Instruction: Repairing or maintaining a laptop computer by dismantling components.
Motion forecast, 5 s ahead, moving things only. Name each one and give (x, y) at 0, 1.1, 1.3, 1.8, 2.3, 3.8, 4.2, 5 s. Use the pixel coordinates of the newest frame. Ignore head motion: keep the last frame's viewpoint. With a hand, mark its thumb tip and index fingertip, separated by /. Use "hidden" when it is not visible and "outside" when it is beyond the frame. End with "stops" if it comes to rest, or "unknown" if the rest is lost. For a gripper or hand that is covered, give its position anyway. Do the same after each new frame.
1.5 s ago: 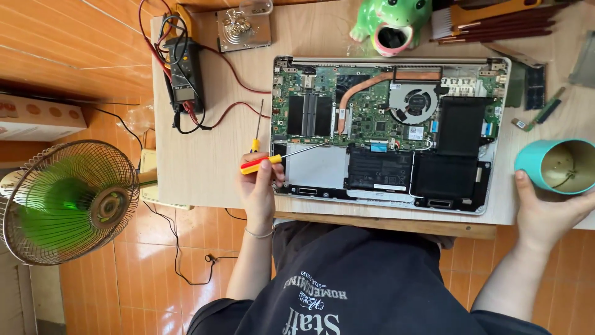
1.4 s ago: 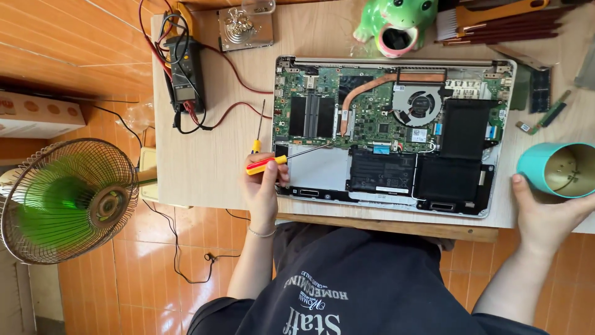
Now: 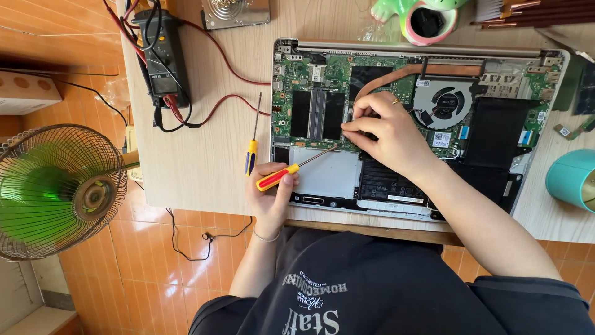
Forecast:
left hand: (289, 175)/(283, 169) (290, 175)/(283, 168) (290, 175)/(282, 168) (288, 176)/(280, 169) (290, 176)/(281, 171) (346, 178)/(338, 177) (342, 164)/(339, 160) (344, 145)/(341, 142)
right hand: (345, 136)/(345, 128) (344, 142)/(343, 129) (344, 143)/(344, 129) (344, 142)/(344, 128) (343, 142)/(343, 128) (344, 141)/(339, 128) (349, 133)/(344, 124) (353, 128)/(358, 118)

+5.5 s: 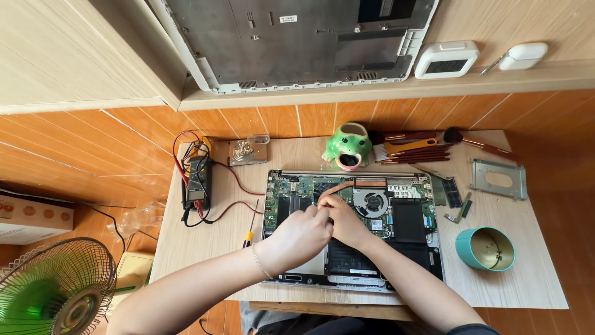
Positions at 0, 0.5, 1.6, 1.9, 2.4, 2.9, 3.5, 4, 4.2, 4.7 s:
left hand: (318, 232)/(316, 231) (321, 222)/(319, 218) (317, 228)/(315, 225) (322, 233)/(318, 228) (317, 229)/(315, 227) (312, 226)/(316, 224) (310, 231)/(306, 226) (311, 229)/(309, 228) (301, 228)/(302, 226) (303, 231)/(300, 230)
right hand: (321, 224)/(321, 215) (319, 224)/(320, 210) (322, 223)/(323, 215) (320, 227)/(322, 216) (318, 224)/(323, 215) (317, 226)/(320, 215) (319, 221)/(317, 212) (321, 223)/(323, 213) (340, 220)/(341, 209) (348, 219)/(350, 210)

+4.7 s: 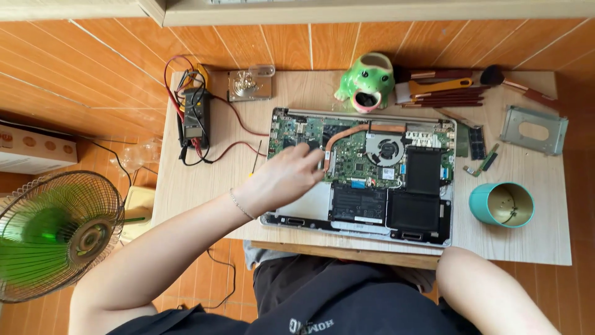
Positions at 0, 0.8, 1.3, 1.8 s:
left hand: (309, 177)/(305, 175) (318, 185)/(313, 184) (325, 167)/(311, 166) (311, 174)/(304, 177)
right hand: (362, 166)/(366, 156) (326, 179)/(322, 168) (322, 175)/(321, 169) (328, 174)/(326, 167)

